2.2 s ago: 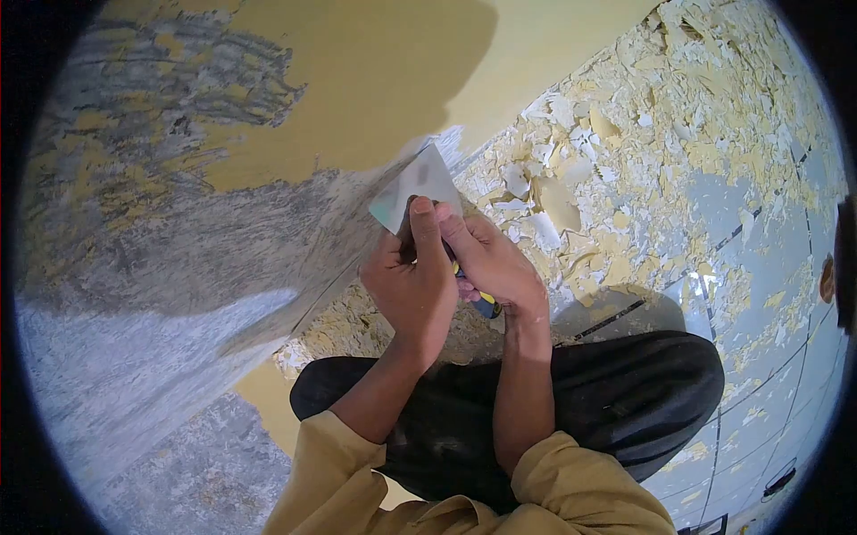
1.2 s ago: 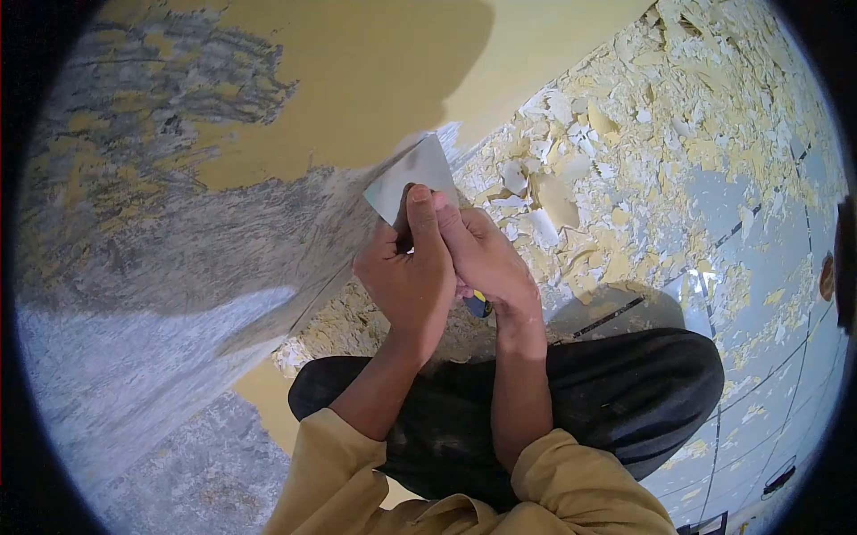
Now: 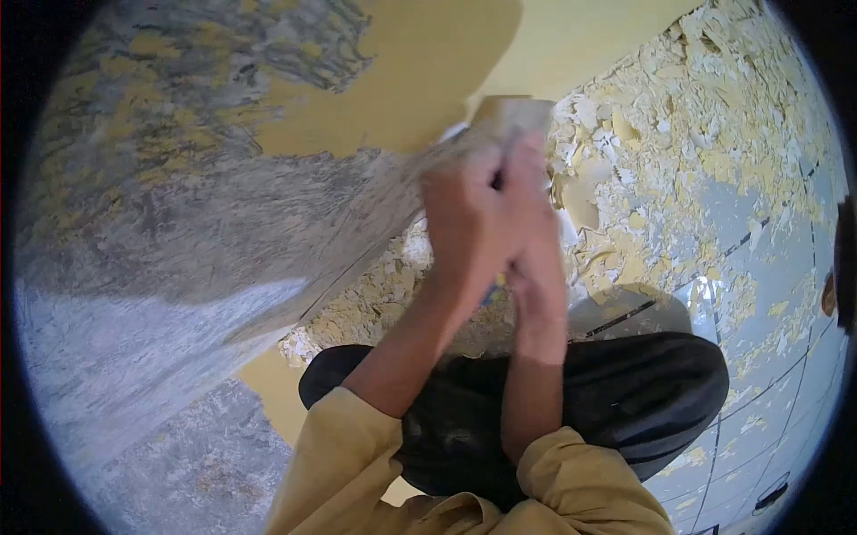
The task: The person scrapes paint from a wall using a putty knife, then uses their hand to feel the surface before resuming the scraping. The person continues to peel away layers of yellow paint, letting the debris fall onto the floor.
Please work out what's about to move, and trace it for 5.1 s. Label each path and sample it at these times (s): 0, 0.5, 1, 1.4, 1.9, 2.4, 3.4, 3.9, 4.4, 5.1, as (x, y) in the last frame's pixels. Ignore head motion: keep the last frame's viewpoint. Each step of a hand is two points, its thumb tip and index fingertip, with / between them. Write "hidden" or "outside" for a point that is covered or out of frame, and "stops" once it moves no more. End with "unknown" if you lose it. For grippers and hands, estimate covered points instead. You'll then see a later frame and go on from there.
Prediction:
putty knife with blue and yellow handle: (509, 150) (470, 190) (468, 188) (466, 187) (470, 179) (473, 184) (469, 182) (463, 190) (462, 189) (456, 194)
left hand: (515, 154)/(491, 175) (482, 180)/(473, 198) (475, 181)/(468, 201) (472, 178)/(471, 191) (473, 162)/(471, 186) (482, 171)/(471, 210) (473, 171)/(472, 185) (468, 171)/(471, 186) (468, 167)/(470, 198) (460, 174)/(462, 195)
right hand: (513, 167)/(470, 206) (481, 182)/(453, 224) (481, 184)/(460, 238) (478, 181)/(462, 242) (484, 171)/(461, 231) (485, 179)/(464, 223) (481, 174)/(468, 233) (477, 179)/(464, 236) (473, 179)/(471, 253) (468, 186)/(469, 249)

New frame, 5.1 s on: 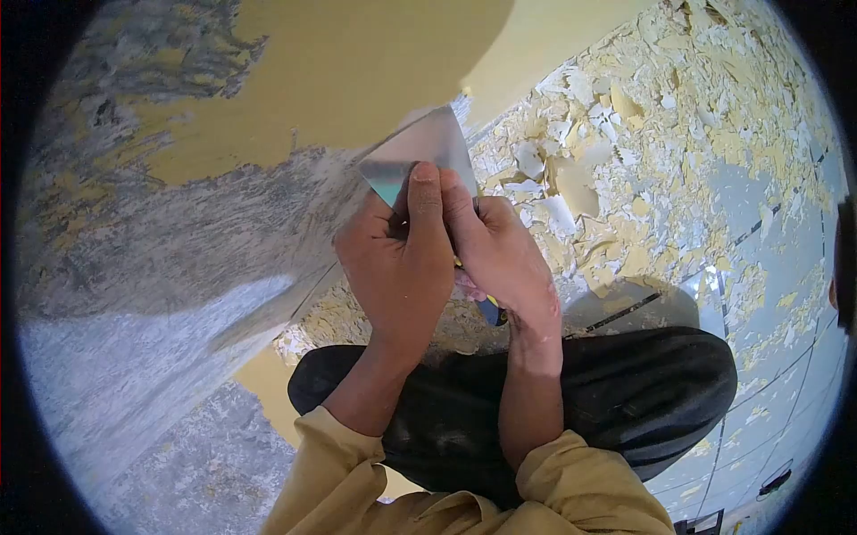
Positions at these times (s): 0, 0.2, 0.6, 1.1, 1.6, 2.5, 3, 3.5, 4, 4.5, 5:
putty knife with blue and yellow handle: (430, 187) (428, 184) (432, 179) (425, 182) (509, 137) (455, 154) (458, 167) (446, 168) (427, 199) (423, 191) (414, 186)
left hand: (431, 166)/(437, 189) (425, 161)/(432, 190) (428, 155)/(434, 189) (420, 155)/(433, 184) (517, 143)/(491, 188) (454, 131)/(453, 149) (461, 150)/(471, 174) (443, 146)/(459, 169) (419, 184)/(444, 194) (400, 174)/(428, 186) (391, 171)/(416, 180)
right hand: (443, 177)/(451, 247) (440, 173)/(442, 243) (447, 168)/(443, 249) (438, 171)/(445, 248) (531, 141)/(471, 198) (472, 142)/(456, 209) (468, 159)/(467, 231) (459, 158)/(457, 233) (456, 171)/(446, 240) (439, 181)/(442, 232) (433, 181)/(434, 205)

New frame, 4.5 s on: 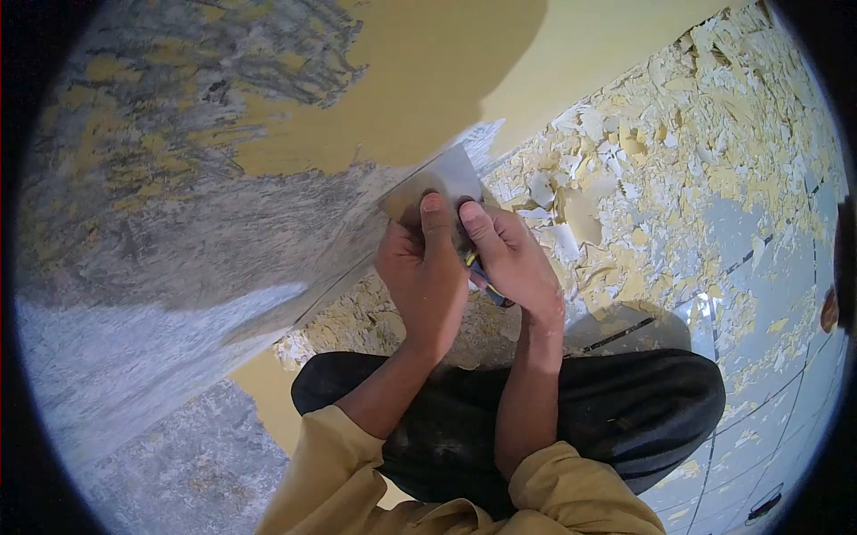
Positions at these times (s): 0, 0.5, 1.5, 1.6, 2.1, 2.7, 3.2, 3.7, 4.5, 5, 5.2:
putty knife with blue and yellow handle: (447, 211) (441, 206) (444, 208) (440, 207) (444, 219) (440, 211) (440, 223) (434, 220) (432, 220) (485, 196) (488, 194)
left hand: (431, 194)/(452, 207) (425, 191)/(444, 200) (430, 200)/(443, 207) (428, 196)/(444, 204) (435, 206)/(450, 210) (426, 203)/(441, 206) (431, 205)/(444, 211) (425, 205)/(437, 206) (416, 202)/(439, 220) (461, 185)/(477, 208) (466, 189)/(475, 209)
right hand: (462, 203)/(459, 250) (459, 202)/(455, 225) (454, 213)/(459, 238) (453, 209)/(457, 238) (460, 214)/(473, 258) (460, 207)/(467, 254) (456, 218)/(469, 251) (451, 214)/(455, 254) (443, 217)/(452, 251) (485, 201)/(473, 224) (486, 198)/(476, 226)

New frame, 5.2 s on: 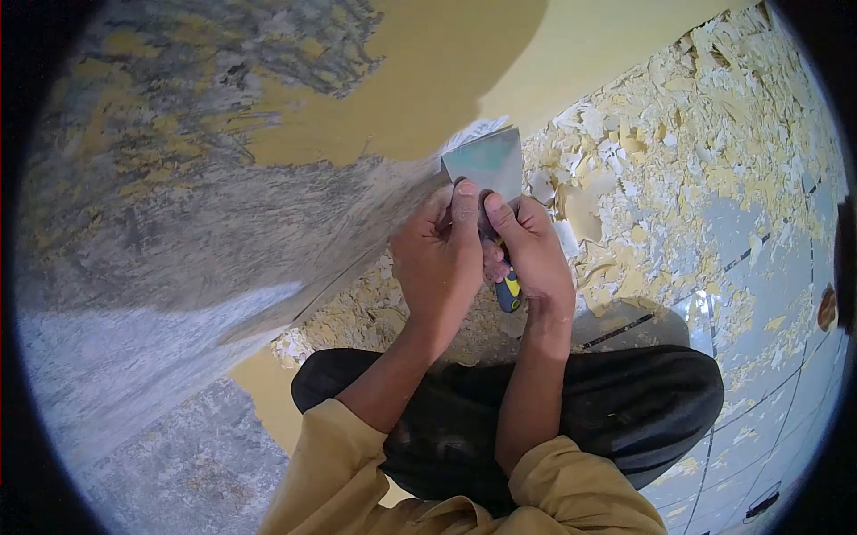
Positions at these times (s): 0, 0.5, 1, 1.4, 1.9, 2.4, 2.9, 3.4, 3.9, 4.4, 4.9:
putty knife with blue and yellow handle: (490, 190) (489, 188) (487, 187) (487, 180) (478, 187) (488, 180) (500, 170) (495, 178) (493, 180) (478, 170) (492, 171)
left hand: (469, 185)/(478, 205) (468, 181)/(476, 199) (468, 178)/(475, 197) (467, 163)/(474, 187) (459, 176)/(468, 193) (476, 163)/(478, 191) (484, 156)/(476, 190) (484, 162)/(485, 188) (479, 164)/(486, 197) (468, 152)/(461, 171) (488, 170)/(487, 187)
right hand: (489, 194)/(479, 222) (488, 191)/(476, 225) (487, 186)/(476, 224) (487, 176)/(477, 228) (476, 188)/(473, 233) (495, 174)/(484, 227) (501, 172)/(485, 225) (498, 173)/(492, 228) (496, 177)/(492, 232) (479, 181)/(439, 206) (496, 174)/(475, 216)

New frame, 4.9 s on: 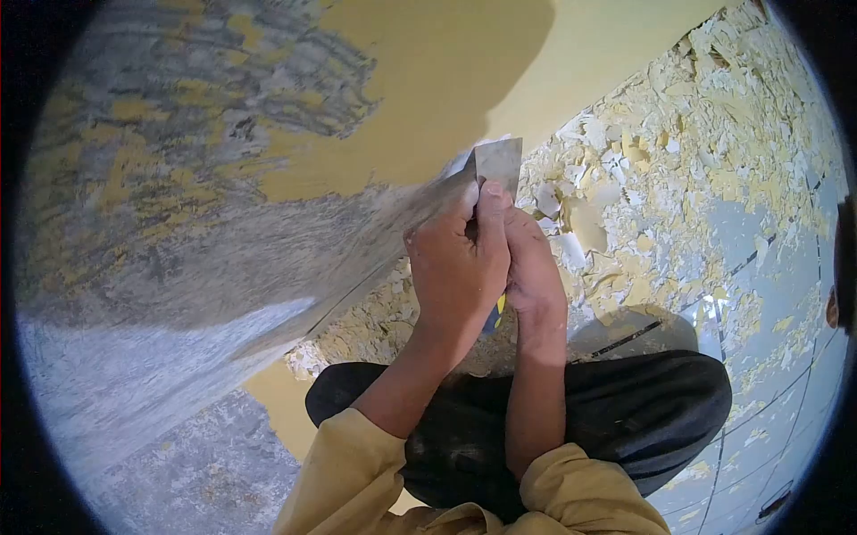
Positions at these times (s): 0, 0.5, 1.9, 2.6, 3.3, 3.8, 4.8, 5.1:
putty knife with blue and yellow handle: (497, 189) (531, 174) (504, 192) (496, 194) stops
left hand: (492, 188)/(492, 204) (537, 162)/(524, 175) (498, 188)/(498, 195) (490, 191)/(495, 201) (484, 188)/(485, 201) (487, 192)/(488, 195) (490, 181)/(490, 204) (487, 181)/(483, 204)
right hand: (501, 191)/(481, 233) (527, 190)/(489, 203) (507, 188)/(486, 237) (501, 195)/(480, 234) (496, 193)/(470, 235) (496, 193)/(474, 230) (498, 191)/(472, 232) (495, 192)/(473, 246)

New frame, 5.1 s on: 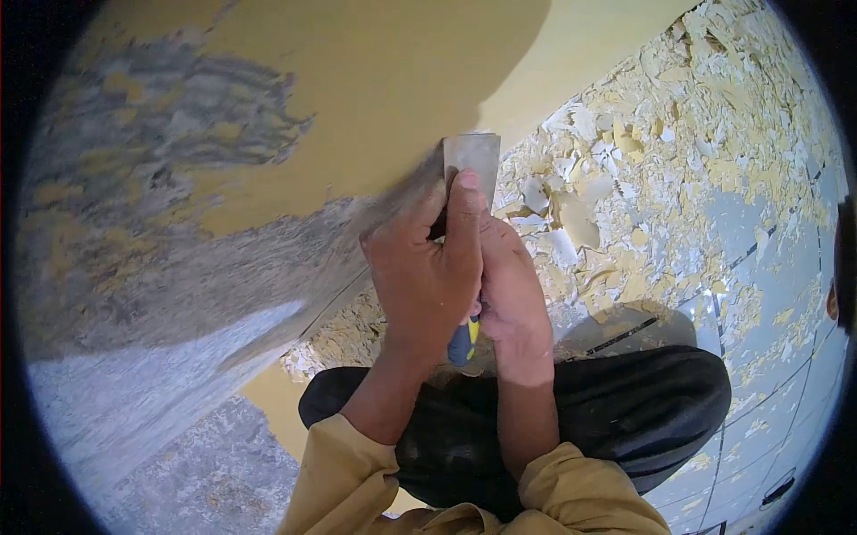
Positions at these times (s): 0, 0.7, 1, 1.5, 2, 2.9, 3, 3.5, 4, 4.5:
putty knife with blue and yellow handle: (469, 195) (535, 195) (463, 228) (454, 217) (462, 207) (467, 210) (485, 194) (454, 219) (460, 215) (504, 183)
left hand: (465, 183)/(462, 207) (561, 265)/(529, 193) (470, 216)/(459, 233) (459, 198)/(448, 222) (462, 196)/(457, 206) (472, 207)/(466, 222) (493, 189)/(483, 202) (457, 216)/(447, 239) (465, 209)/(450, 234) (515, 180)/(499, 192)
right hand: (476, 193)/(453, 252) (545, 190)/(507, 190) (467, 224)/(455, 263) (469, 208)/(433, 236) (472, 208)/(438, 207) (485, 199)/(447, 219) (501, 187)/(466, 194) (472, 211)/(432, 227) (478, 203)/(439, 236) (528, 174)/(489, 177)

